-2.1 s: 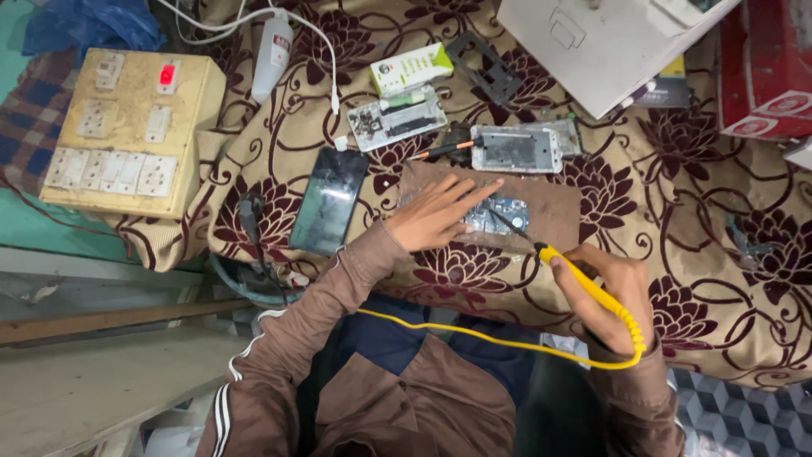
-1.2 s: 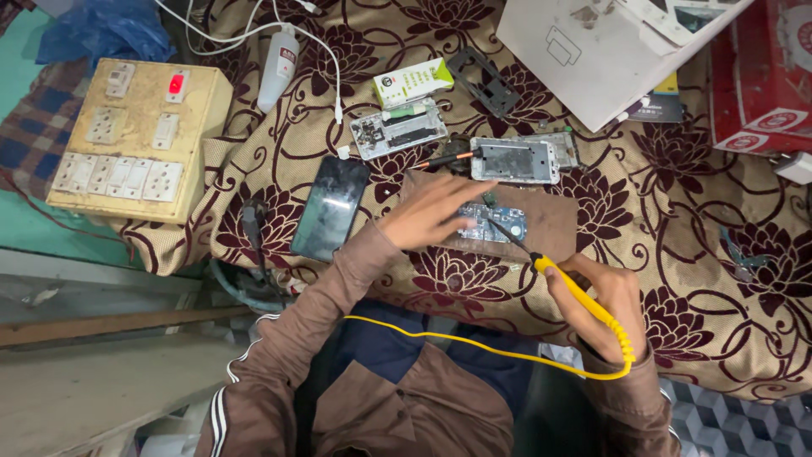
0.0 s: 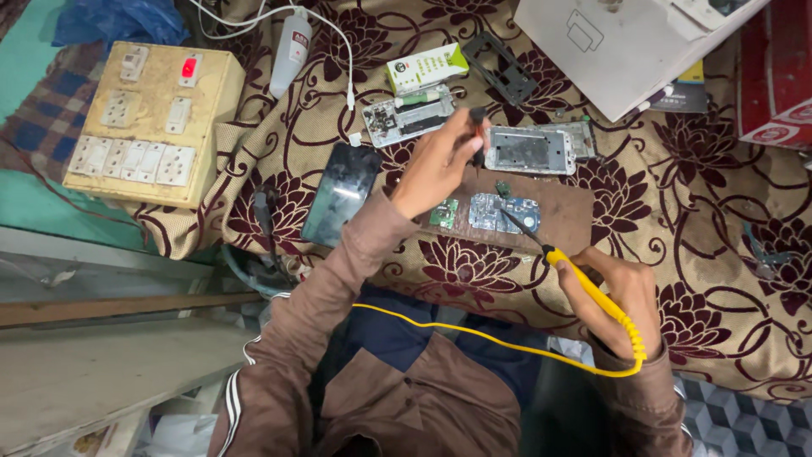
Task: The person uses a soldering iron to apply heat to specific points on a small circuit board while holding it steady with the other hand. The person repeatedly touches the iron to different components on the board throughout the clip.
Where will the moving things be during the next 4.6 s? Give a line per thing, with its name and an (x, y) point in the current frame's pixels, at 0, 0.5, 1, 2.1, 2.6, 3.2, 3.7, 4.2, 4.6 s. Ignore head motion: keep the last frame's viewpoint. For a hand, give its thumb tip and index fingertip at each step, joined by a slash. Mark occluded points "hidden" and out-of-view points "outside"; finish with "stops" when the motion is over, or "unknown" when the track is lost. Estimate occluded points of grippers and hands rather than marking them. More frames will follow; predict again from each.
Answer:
black and orange screwdriver: (477, 136) (469, 161) (467, 168) hidden hidden hidden hidden hidden hidden
left hand: (478, 140)/(482, 117) (470, 173)/(475, 158) (477, 179)/(478, 154) (495, 195)/(504, 163) (486, 191)/(484, 153) (482, 191)/(494, 160) (483, 191)/(496, 162) (489, 188)/(496, 153) (487, 188)/(490, 154)

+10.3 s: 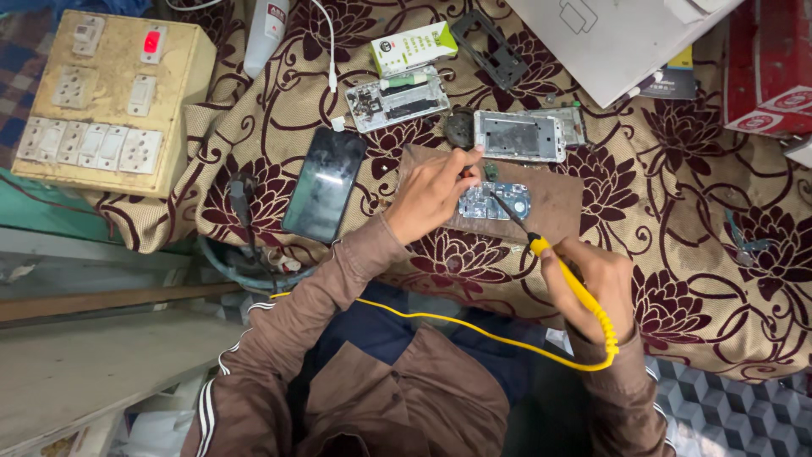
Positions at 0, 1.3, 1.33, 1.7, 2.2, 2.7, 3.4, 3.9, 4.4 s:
yellow soldering iron: (540, 246) (547, 247) (547, 247) (548, 244) (549, 246) (556, 242) (579, 233) (582, 226) (568, 233)
right hand: (547, 256)/(552, 259) (550, 270)/(557, 244) (549, 270)/(556, 244) (552, 264)/(560, 242) (552, 262)/(562, 241) (559, 260)/(567, 240) (581, 243)/(590, 233) (591, 218)/(598, 228) (584, 229)/(591, 237)

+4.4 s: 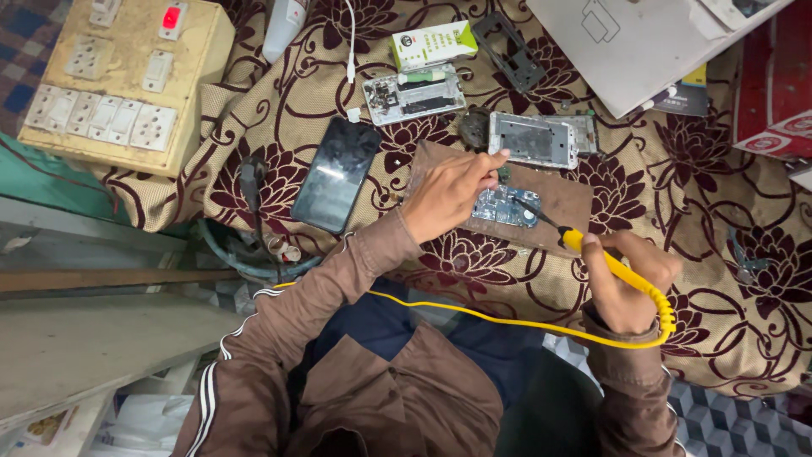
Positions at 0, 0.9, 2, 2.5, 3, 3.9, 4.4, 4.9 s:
yellow soldering iron: (574, 240) (580, 245) (578, 246) (581, 244) (594, 223) (553, 239) (546, 249) (544, 249)
right hand: (590, 237)/(596, 246) (589, 243)/(602, 252) (591, 240)/(599, 258) (595, 243)/(601, 252) (591, 238)/(608, 234) (563, 243)/(566, 236) (557, 254)/(558, 250) (557, 255)/(555, 255)

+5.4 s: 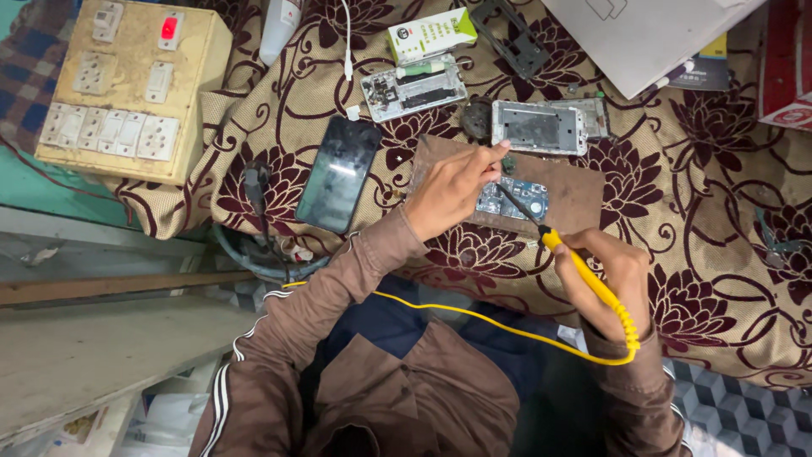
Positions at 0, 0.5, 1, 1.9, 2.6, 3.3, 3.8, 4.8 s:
right hand: (559, 248)/(564, 244) (577, 236)/(572, 245) (568, 240)/(570, 241) (561, 245)/(567, 241) (555, 253)/(561, 247) (547, 270)/(546, 250) (569, 245)/(570, 248) (564, 259)/(566, 253)

